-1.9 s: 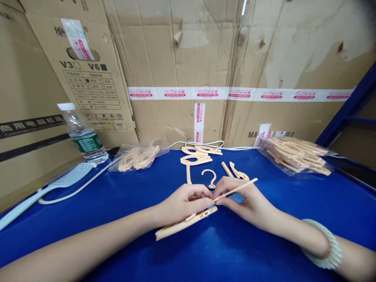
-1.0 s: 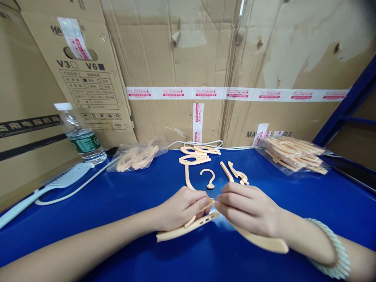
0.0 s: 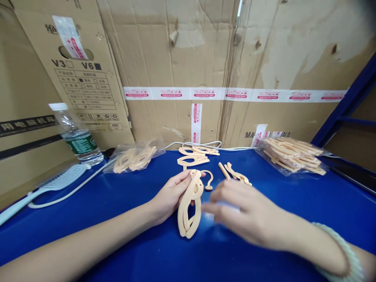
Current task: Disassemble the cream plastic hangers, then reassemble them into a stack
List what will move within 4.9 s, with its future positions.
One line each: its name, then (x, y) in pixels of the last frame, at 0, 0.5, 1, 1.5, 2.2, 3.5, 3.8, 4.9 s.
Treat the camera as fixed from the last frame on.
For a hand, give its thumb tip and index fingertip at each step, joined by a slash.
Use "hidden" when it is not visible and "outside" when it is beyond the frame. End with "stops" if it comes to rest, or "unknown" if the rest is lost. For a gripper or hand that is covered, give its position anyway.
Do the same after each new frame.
cream plastic folding hanger: (190, 204) (194, 193) (195, 191) (194, 191) (194, 192) (196, 193) (196, 193) (194, 191)
curved cream hanger arm: hidden hidden hidden (214, 172) (222, 176) (228, 190) stops
left hand: (199, 173)/(203, 176) (204, 189)/(204, 177) (202, 184)/(204, 179) (199, 180)/(201, 171) (199, 179)/(200, 172) (204, 182)/(204, 192) (204, 181)/(203, 191) (200, 178)/(199, 187)
right hand: (219, 209)/(203, 202) (205, 225)/(198, 222) (208, 209)/(205, 208) (211, 198)/(210, 200) (211, 203)/(208, 207) (220, 204)/(216, 210) (219, 204)/(216, 209) (215, 200)/(216, 208)

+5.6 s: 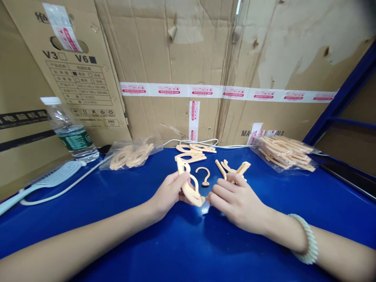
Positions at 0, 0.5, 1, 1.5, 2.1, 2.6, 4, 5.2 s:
cream plastic folding hanger: (190, 188) (186, 181) (186, 179) (186, 180) (189, 184) (195, 194) (192, 182) (194, 193)
curved cream hanger arm: (232, 179) (227, 168) (222, 174) (222, 174) (222, 170) stops
short cream hanger end piece: hidden hidden hidden hidden hidden hidden (223, 197) (218, 188)
left hand: (193, 170)/(191, 182) (184, 168)/(187, 177) (184, 168)/(187, 177) (184, 168)/(186, 178) (193, 169)/(191, 181) (204, 180)/(204, 187) (196, 184)/(203, 177) (197, 190)/(196, 202)
right hand: (213, 196)/(215, 204) (226, 173)/(219, 177) (218, 186)/(215, 191) (218, 184)/(212, 186) (216, 190)/(205, 186) (216, 198)/(203, 197) (212, 182)/(208, 185) (215, 188)/(218, 201)

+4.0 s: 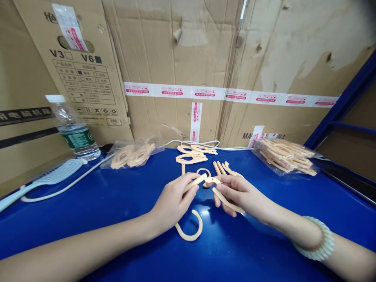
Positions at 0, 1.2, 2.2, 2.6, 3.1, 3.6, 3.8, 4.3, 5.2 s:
cream plastic folding hanger: (194, 183) (195, 194) (188, 200) (191, 198) (187, 194) (195, 195) (196, 198) (179, 188) (180, 183)
short cream hanger end piece: (225, 199) (220, 190) (238, 176) (238, 176) (238, 176) (238, 176) (238, 176) (238, 176) hidden
cream plastic hanger hook: (193, 232) (190, 229) (200, 185) (210, 184) hidden hidden hidden (216, 189) (208, 182)
left hand: (198, 185)/(205, 179) (199, 191)/(197, 203) (195, 173)/(190, 176) (193, 171)/(188, 174) (210, 208)/(214, 197) (208, 202)/(209, 200) (204, 204)/(207, 209) (200, 209)/(199, 219) (176, 188)/(184, 195)
right hand: (214, 184)/(209, 186) (217, 190)/(220, 202) (215, 214)/(197, 204) (210, 218)/(206, 210) (213, 209)/(212, 206) (213, 210)/(211, 203) (212, 212)/(213, 205) (209, 221)/(210, 215) (212, 187)/(206, 187)

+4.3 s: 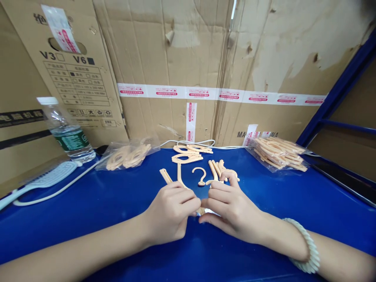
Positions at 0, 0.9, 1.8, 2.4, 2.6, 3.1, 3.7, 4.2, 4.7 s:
cream plastic hanger hook: (210, 186) (203, 180) (204, 179) stops
left hand: (193, 206)/(192, 216) (171, 187)/(179, 193) (169, 191)/(179, 195) (173, 183)/(181, 172) (173, 182)/(180, 173) (172, 182)/(179, 174) (172, 180)/(178, 176) (189, 196)/(189, 185) (185, 190)/(183, 188)
right hand: (201, 217)/(203, 212) (206, 185)/(200, 185) (208, 184)/(202, 186) (222, 163)/(219, 166) (222, 163)/(219, 167) (226, 160)/(223, 164) (233, 153)/(229, 159) (233, 151)/(229, 154) (204, 155)/(199, 151)

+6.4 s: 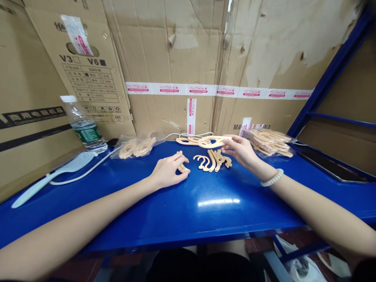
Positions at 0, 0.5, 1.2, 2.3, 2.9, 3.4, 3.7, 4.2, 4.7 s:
cream plastic folding hanger: (214, 142) (217, 137) (216, 141) (201, 166) (195, 174) (190, 165) (190, 171) (191, 177) (185, 189)
short cream hanger end piece: hidden hidden hidden hidden hidden hidden (215, 137) (219, 149) (218, 163)
left hand: (187, 170)/(188, 163) (187, 170)/(188, 164) (187, 169)/(188, 164) (194, 163)/(193, 158) (197, 163)/(195, 165) (175, 145)/(173, 149) (179, 147)/(176, 152) (199, 169)/(195, 171) (201, 175)/(201, 180)
right hand: (222, 140)/(223, 137) (227, 135)/(228, 134) (225, 138)/(226, 137) (211, 152)/(204, 149) (203, 163)/(202, 164) (209, 156)/(214, 159) (211, 152)/(215, 154) (206, 163)/(207, 161) (203, 171)/(201, 175)

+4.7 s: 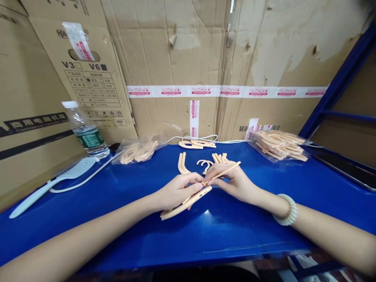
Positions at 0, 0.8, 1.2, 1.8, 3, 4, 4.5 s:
cream plastic folding hanger: (188, 201) (187, 205) (182, 189) (188, 181) (191, 178) (200, 176) (202, 171)
short cream hanger end piece: (224, 172) (242, 203) (234, 151) (233, 162) (235, 164) (235, 164) hidden
left hand: (206, 185)/(206, 190) (204, 182)/(198, 197) (196, 172)/(198, 172) (190, 168)/(194, 162) (191, 166)/(196, 158) (195, 164)/(195, 174) (187, 158)/(190, 167)
right hand: (208, 181)/(206, 185) (216, 185)/(214, 194) (230, 157)/(230, 157) (230, 158)/(228, 158) (204, 205)/(199, 205) (209, 179)/(208, 181) (216, 171)/(216, 180)

